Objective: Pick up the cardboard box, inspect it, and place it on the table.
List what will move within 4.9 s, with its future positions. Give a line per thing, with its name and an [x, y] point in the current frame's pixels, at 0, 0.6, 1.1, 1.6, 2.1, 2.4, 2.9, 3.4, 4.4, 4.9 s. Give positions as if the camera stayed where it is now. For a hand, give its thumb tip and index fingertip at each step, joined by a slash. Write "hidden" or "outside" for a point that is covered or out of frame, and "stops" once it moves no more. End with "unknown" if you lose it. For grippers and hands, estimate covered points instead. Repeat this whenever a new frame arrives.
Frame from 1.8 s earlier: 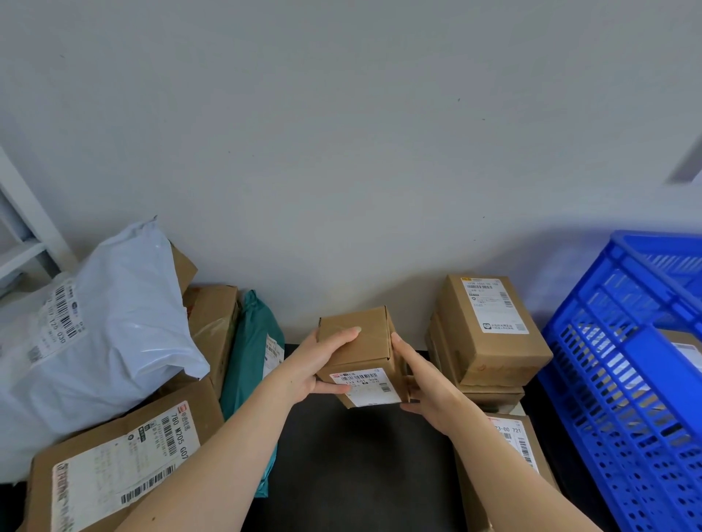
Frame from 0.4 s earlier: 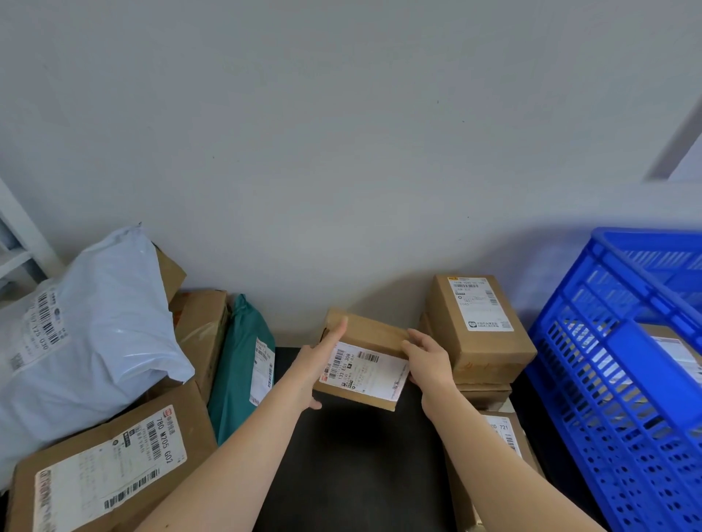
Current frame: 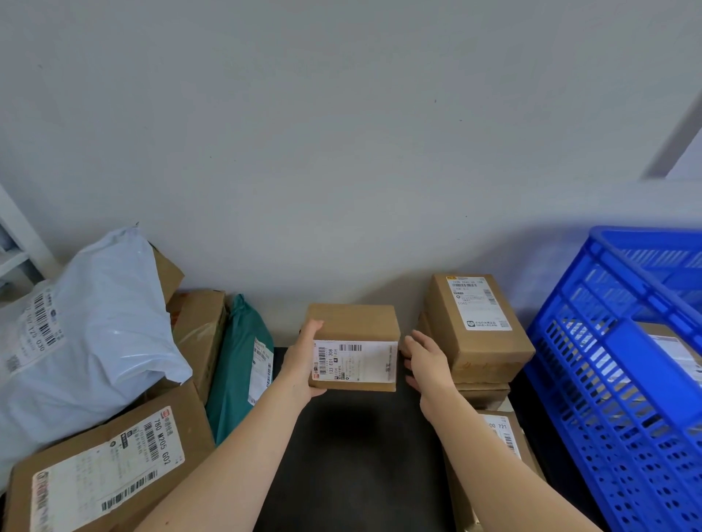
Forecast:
small cardboard box with shipping label: [353, 348] [364, 343] [364, 354] [365, 354] [354, 366] [365, 353] [363, 334] [383, 368] [516, 439] [509, 449]
left hand: [325, 326]/[330, 349] [331, 332]/[328, 343] [353, 314]/[335, 340] [356, 317]/[336, 343] [340, 324]/[321, 340] [329, 317]/[310, 326] [335, 327]/[329, 333] [358, 351]/[352, 346] [512, 401]/[469, 402] [505, 416]/[486, 415]
right hand: [407, 340]/[414, 332] [399, 330]/[411, 330] [383, 336]/[409, 322] [386, 333]/[402, 321] [344, 370]/[386, 323] [372, 356]/[407, 335] [377, 348]/[383, 351] [413, 368]/[439, 365] [586, 434]/[593, 474] [569, 438]/[571, 454]

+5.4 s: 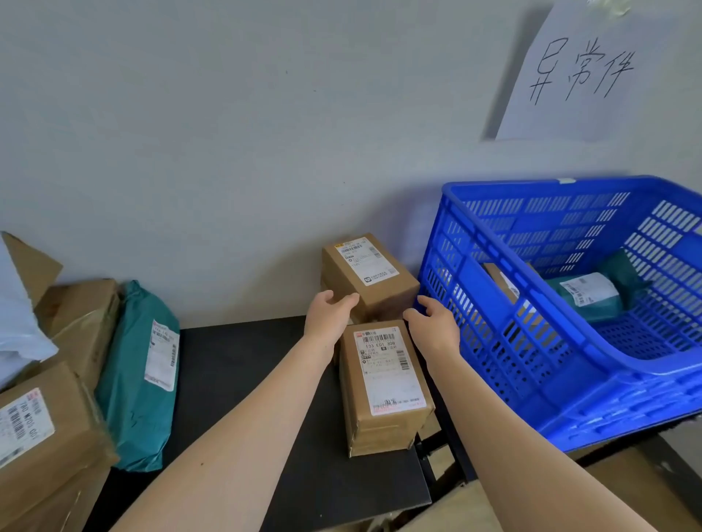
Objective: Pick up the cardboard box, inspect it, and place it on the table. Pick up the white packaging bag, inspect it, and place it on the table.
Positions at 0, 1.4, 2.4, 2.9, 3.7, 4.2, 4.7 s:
white plastic packaging bag: [13, 324] [13, 324] [13, 324] outside outside [83, 258] [202, 244]
left hand: [354, 291]/[331, 286] [299, 268]/[293, 250] outside outside outside outside outside/[49, 289]
right hand: [412, 309]/[421, 290] [323, 266]/[317, 254] outside outside outside/[6, 282] [120, 230]/[131, 239] [237, 261]/[245, 252]

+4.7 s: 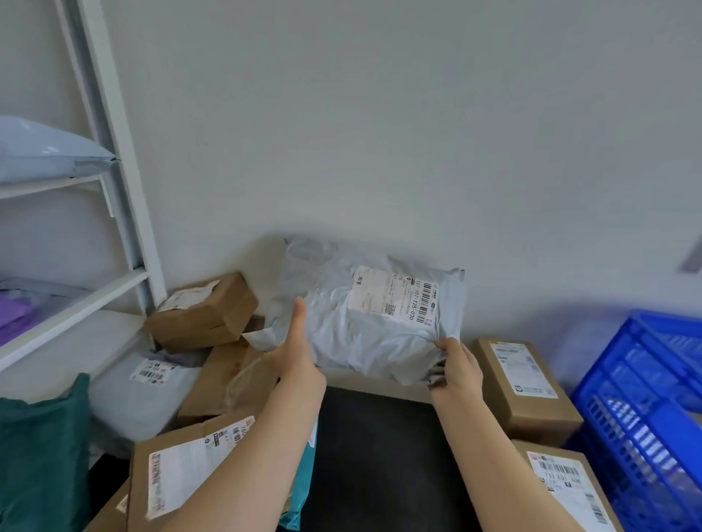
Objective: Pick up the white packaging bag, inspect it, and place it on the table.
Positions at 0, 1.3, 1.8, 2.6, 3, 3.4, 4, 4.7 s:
white plastic packaging bag: [364, 314] [408, 343] [405, 421] [389, 432] [375, 429] [371, 429] [391, 430] [402, 441]
left hand: [297, 287]/[279, 333] [337, 330]/[304, 347] [427, 309]/[393, 299] [374, 324]/[366, 347] [342, 326]/[347, 332] [329, 319]/[334, 327] [365, 315]/[375, 318] [377, 338]/[385, 343]
right hand: [432, 348]/[436, 340] [480, 356]/[494, 348] [469, 351]/[462, 328] [476, 375]/[487, 365] [481, 365]/[464, 366] [469, 352]/[463, 359] [420, 338]/[430, 322] [404, 339]/[408, 341]

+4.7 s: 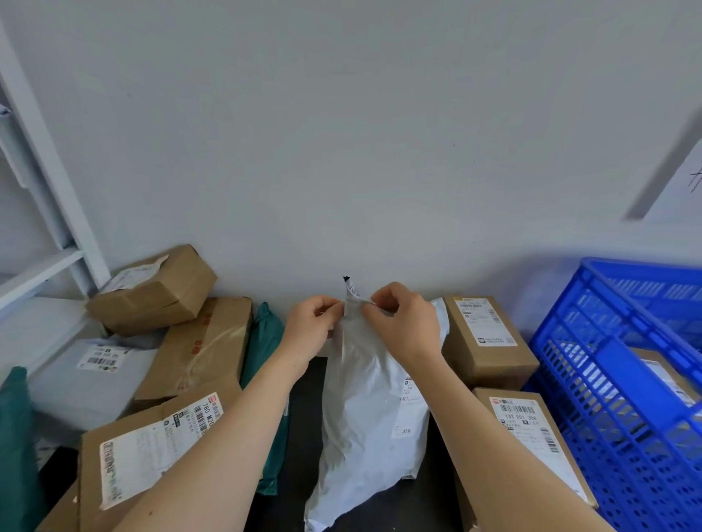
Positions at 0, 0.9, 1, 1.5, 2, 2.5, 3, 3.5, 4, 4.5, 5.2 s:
white plastic packaging bag: [373, 400] [391, 337] [398, 329] [391, 314] [386, 308] [380, 320] [388, 319] [368, 335] [343, 338] [376, 355] [379, 362]
left hand: [341, 303]/[349, 307] [315, 275]/[320, 270] [293, 272]/[286, 260] [275, 272]/[286, 290] [256, 257]/[261, 263] [244, 256]/[249, 257] [261, 245]/[264, 249] [296, 220]/[302, 224] [380, 229]/[379, 234] [311, 270]/[270, 279] [308, 280]/[327, 291]
right hand: [368, 301]/[372, 303] [480, 263]/[481, 283] [497, 269]/[496, 284] [491, 274]/[496, 291] [517, 260]/[520, 282] [510, 254]/[517, 282] [519, 262]/[522, 285] [463, 247]/[482, 224] [358, 309]/[382, 298] [426, 335]/[423, 327] [460, 305]/[442, 320]

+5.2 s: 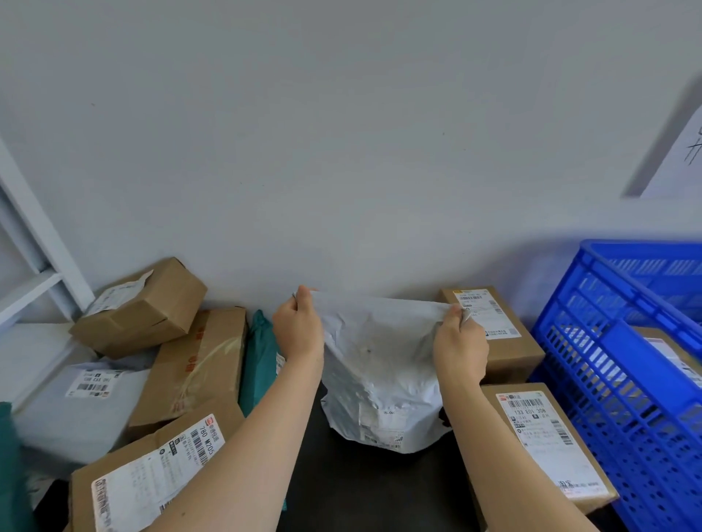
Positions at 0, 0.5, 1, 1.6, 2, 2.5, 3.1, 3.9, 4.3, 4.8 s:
white plastic packaging bag: [382, 369] [371, 371] [373, 372] [381, 382] [400, 381] [393, 336] [382, 341] [388, 336] [375, 329] [378, 350]
left hand: [300, 288]/[321, 298] [291, 279]/[311, 274] [305, 276]/[326, 276] [298, 287]/[328, 289] [296, 285]/[316, 283] [293, 285]/[258, 297] [234, 282]/[271, 283] [267, 282]/[283, 306] [254, 257]/[273, 273] [291, 248]/[315, 257]
right hand: [462, 303]/[443, 319] [460, 296]/[442, 311] [453, 296]/[468, 275] [327, 321]/[362, 302] [390, 288]/[390, 310] [489, 267]/[485, 292] [503, 284]/[499, 308] [515, 277]/[509, 295] [488, 283]/[493, 295] [341, 362]/[367, 270]

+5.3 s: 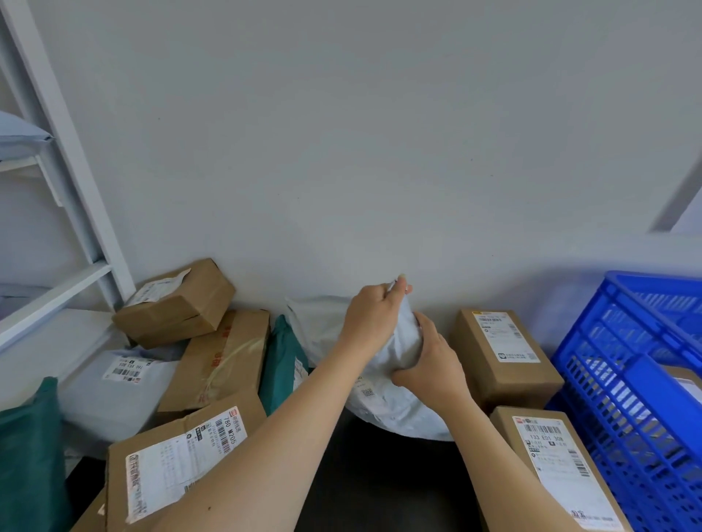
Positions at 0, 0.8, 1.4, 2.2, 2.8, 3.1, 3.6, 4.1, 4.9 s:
white plastic packaging bag: [378, 367] [396, 358] [409, 370] [396, 368] [398, 385] [402, 387] [396, 379] [406, 371] [402, 372]
left hand: [398, 274]/[409, 284] [338, 310]/[315, 297] [391, 325]/[376, 328] [361, 327]/[358, 328] [386, 325]/[347, 309] [359, 319]/[350, 332] [364, 318]/[363, 336] [390, 319]/[392, 327] [415, 359]/[375, 326]
right hand: [394, 373]/[413, 310] [437, 361]/[444, 361] [475, 329]/[466, 339] [435, 335]/[439, 336] [442, 351]/[433, 351] [448, 360]/[437, 343] [446, 366]/[442, 329] [424, 388]/[432, 331] [436, 395]/[431, 326]

